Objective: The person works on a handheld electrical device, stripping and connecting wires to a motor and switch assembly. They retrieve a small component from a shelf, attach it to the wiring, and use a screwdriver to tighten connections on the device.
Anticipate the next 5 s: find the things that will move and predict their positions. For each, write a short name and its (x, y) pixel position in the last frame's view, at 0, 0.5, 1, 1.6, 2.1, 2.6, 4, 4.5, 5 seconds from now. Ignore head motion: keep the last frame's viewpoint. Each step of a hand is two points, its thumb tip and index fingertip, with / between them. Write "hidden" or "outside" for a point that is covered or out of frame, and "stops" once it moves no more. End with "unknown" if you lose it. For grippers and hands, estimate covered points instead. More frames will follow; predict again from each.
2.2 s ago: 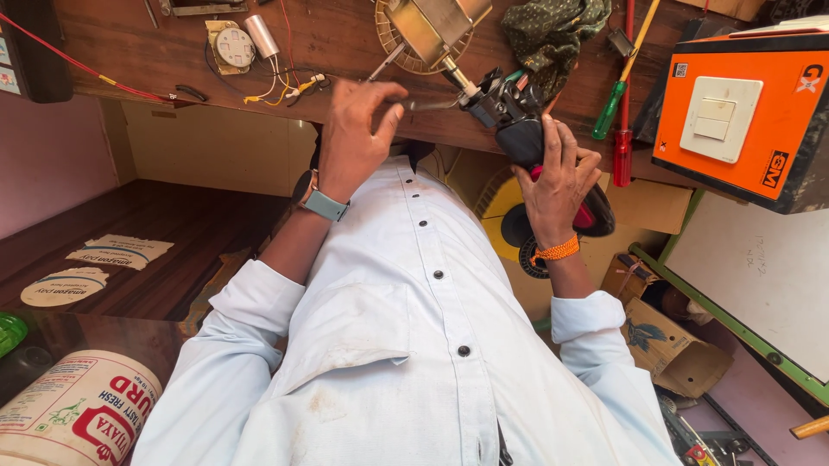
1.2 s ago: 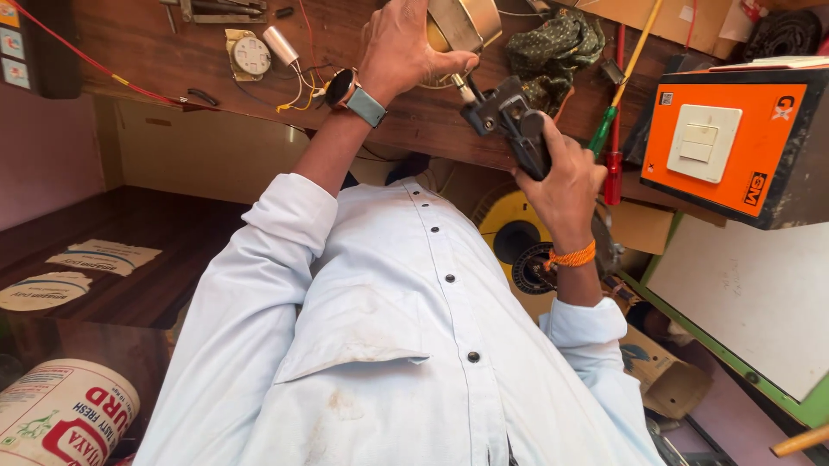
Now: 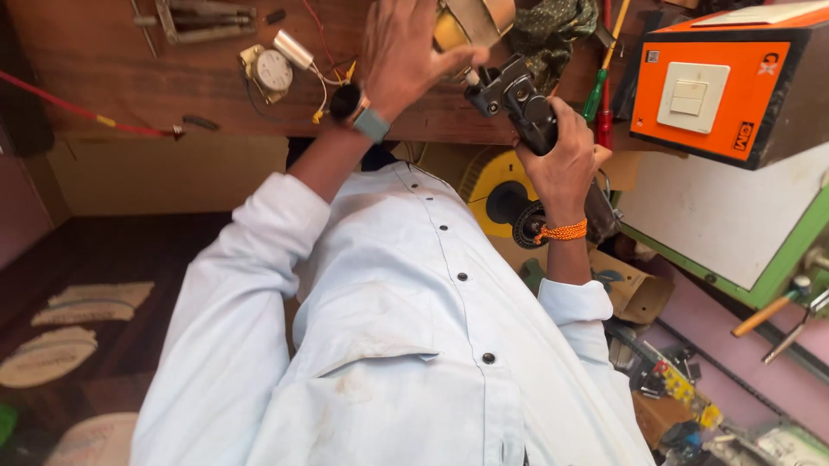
brass-coloured metal fan motor: (474, 19) (461, 11) (453, 0) (438, 7) (448, 10) (449, 9) (455, 11) outside (464, 3)
black fan switch housing with red knobs: (544, 136) (533, 131) (534, 98) (535, 120) stops
green-handled screwdriver with yellow shaft: (605, 65) (605, 65) (605, 65) (599, 61) (682, 91) (707, 115) (661, 55) (674, 64) (686, 50)
left hand: (482, 69)/outside (472, 125)/(477, 28) (487, 108)/(464, 9) (470, 106)/(449, 21) (474, 98)/(456, 15) (473, 97)/(453, 14) (477, 93)/(464, 19) (483, 89)/(469, 16) (488, 89)/(470, 10)
right hand: (516, 140)/(550, 97) (504, 145)/(533, 97) (504, 116)/(528, 63) (567, 102)/(597, 76) (712, 131)/(718, 124) (823, 150)/(781, 136) (707, 31)/(729, 16) (713, 52)/(771, 38) (708, 55)/(804, 22)

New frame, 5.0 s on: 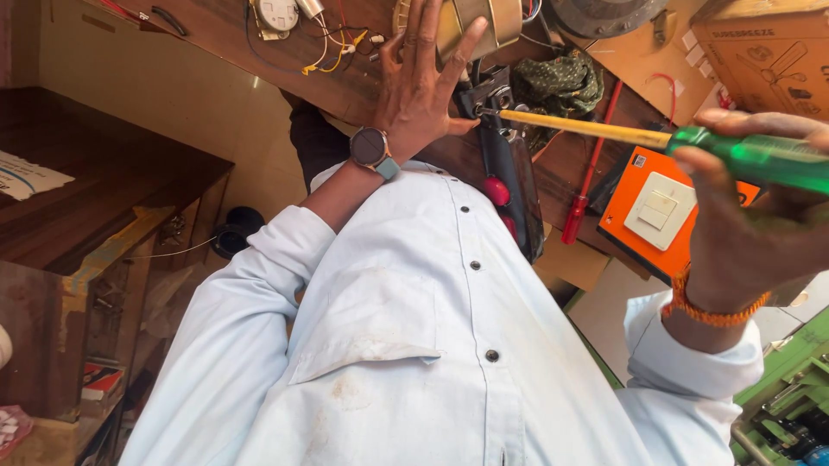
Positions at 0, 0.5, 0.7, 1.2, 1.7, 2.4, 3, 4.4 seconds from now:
brass-coloured metal fan motor: (479, 26) (482, 25) (481, 31) (477, 48) (475, 41) (471, 45) stops
green-handled screwdriver with yellow shaft: (658, 140) (636, 163) (658, 153) (638, 177) (641, 171) (603, 187) (604, 181) (611, 168)
left hand: (478, 124)/(478, 29) (478, 126)/(482, 27) (475, 128)/(479, 32) (471, 130)/(473, 40) (470, 135)/(478, 40) (462, 133)/(471, 42) (465, 130)/(474, 39) (466, 124)/(475, 42)
right hand: (677, 153)/(773, 145) (660, 167)/(776, 157) (678, 173)/(765, 160) (738, 284)/(736, 272) (775, 246)/(724, 234) (735, 313)/(696, 252) (787, 354)/(696, 269) (725, 222)/(766, 203)

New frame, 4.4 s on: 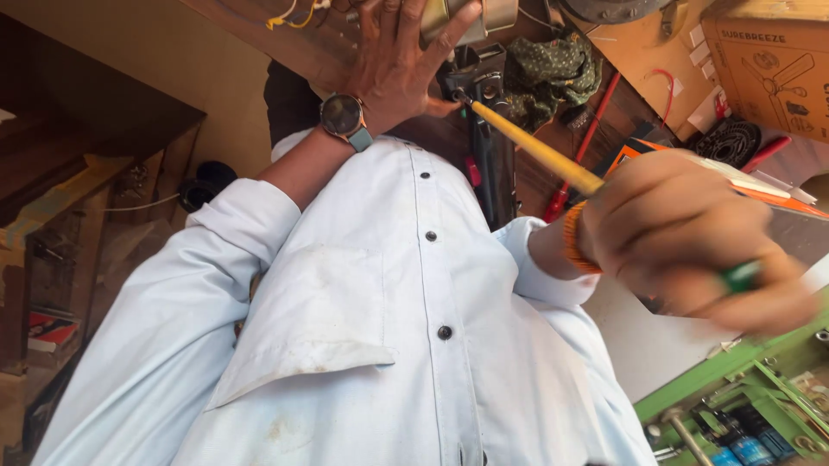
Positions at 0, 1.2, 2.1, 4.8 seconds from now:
brass-coloured metal fan motor: (471, 17) outside outside (437, 57)
green-handled screwdriver with yellow shaft: (591, 185) (690, 224) (606, 130) (606, 130)
left hand: (452, 103)/(466, 13) (460, 102)/outside outside unknown
right hand: (700, 261)/(747, 249) (754, 334)/(774, 314) (580, 197)/(584, 188) (422, 97)/(446, 35)

